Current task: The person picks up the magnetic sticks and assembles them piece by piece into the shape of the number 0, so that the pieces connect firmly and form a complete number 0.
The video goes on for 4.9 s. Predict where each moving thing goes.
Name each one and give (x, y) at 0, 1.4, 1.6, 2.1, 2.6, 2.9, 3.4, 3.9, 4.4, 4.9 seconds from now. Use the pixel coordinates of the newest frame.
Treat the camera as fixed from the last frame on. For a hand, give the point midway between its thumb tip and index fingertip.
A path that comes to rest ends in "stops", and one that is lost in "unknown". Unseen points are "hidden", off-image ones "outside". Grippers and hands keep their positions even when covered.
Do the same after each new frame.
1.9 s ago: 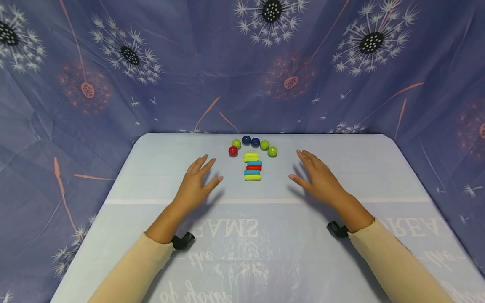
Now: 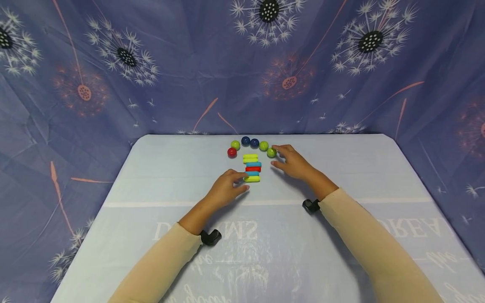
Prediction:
green magnetic ball: (271, 152) (274, 164) (274, 168) (271, 178) (269, 183) stops
left hand: (248, 183) (249, 184) (249, 184) (249, 185) (250, 185) (250, 185) (250, 185) (248, 181) (236, 164) (232, 152)
right hand: (272, 154) (273, 164) (273, 168) (270, 178) (268, 182) stops

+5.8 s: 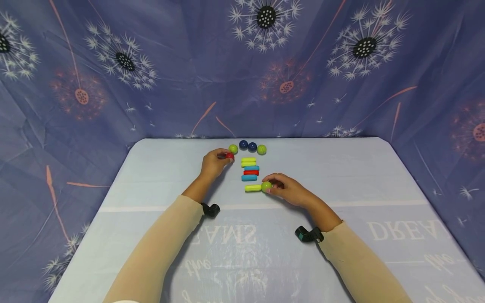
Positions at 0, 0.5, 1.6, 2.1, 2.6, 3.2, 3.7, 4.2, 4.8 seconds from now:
red magnetic ball: (230, 157) (228, 163) (234, 183) (239, 186) stops
left hand: (230, 156) (229, 162) (236, 185) (240, 187) (240, 187) (238, 178) (242, 177) (243, 179) (237, 177)

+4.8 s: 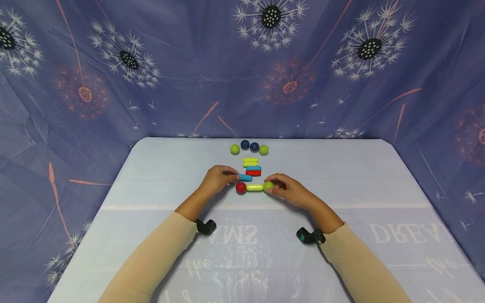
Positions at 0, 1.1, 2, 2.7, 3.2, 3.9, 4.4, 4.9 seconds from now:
light blue magnetic stick: (245, 178) (227, 183) (236, 201) (240, 201) stops
left hand: (239, 177) (226, 175) (238, 191) (242, 188) stops
right hand: (267, 187) (267, 187) (267, 187) (267, 187) (267, 187) (270, 178) (271, 169) (270, 156)

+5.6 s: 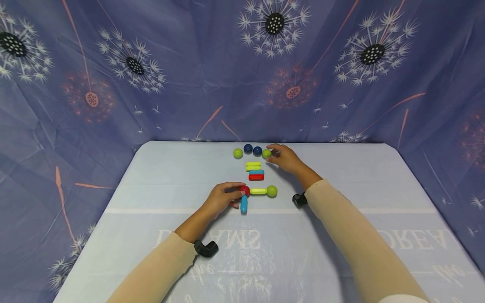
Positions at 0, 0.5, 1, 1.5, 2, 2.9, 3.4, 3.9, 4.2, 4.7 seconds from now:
green magnetic ball: (267, 154) (267, 156) (269, 156) (273, 159) (269, 168) (256, 196) (249, 214) (245, 219) stops
right hand: (267, 153) (267, 155) (269, 155) (273, 158) (269, 169) (256, 198) (249, 215) (244, 221) stops

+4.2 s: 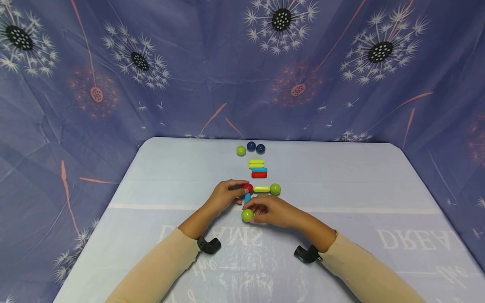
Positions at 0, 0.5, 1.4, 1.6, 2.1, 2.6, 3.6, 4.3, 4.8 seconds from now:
left hand: (249, 188) (248, 188) (249, 189) (249, 188) (248, 188) (246, 183) (255, 175) (257, 179) (252, 174)
right hand: (246, 217) (246, 218) (268, 183) (270, 180) (269, 186) (268, 189) stops

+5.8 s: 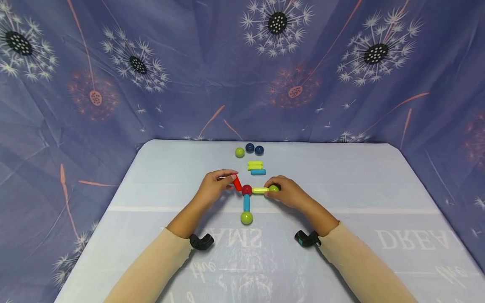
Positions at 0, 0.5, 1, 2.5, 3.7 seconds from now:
yellow magnetic stick: (260, 190) (261, 184) (260, 179) stops
green magnetic ball: (274, 189) (273, 183) stops
red magnetic ball: (247, 190) (247, 184) (247, 179) stops
light blue magnetic stick: (246, 203) (247, 197) (247, 191) stops
green magnetic ball: (246, 218) (248, 211) (247, 204) stops
red magnetic stick: (236, 183) (235, 193) (235, 203) (245, 219) (246, 220)
left hand: (236, 175) (237, 184) (237, 197) (247, 207) (247, 207)
right hand: (266, 193) (265, 186) (265, 181) (265, 181) (266, 174)

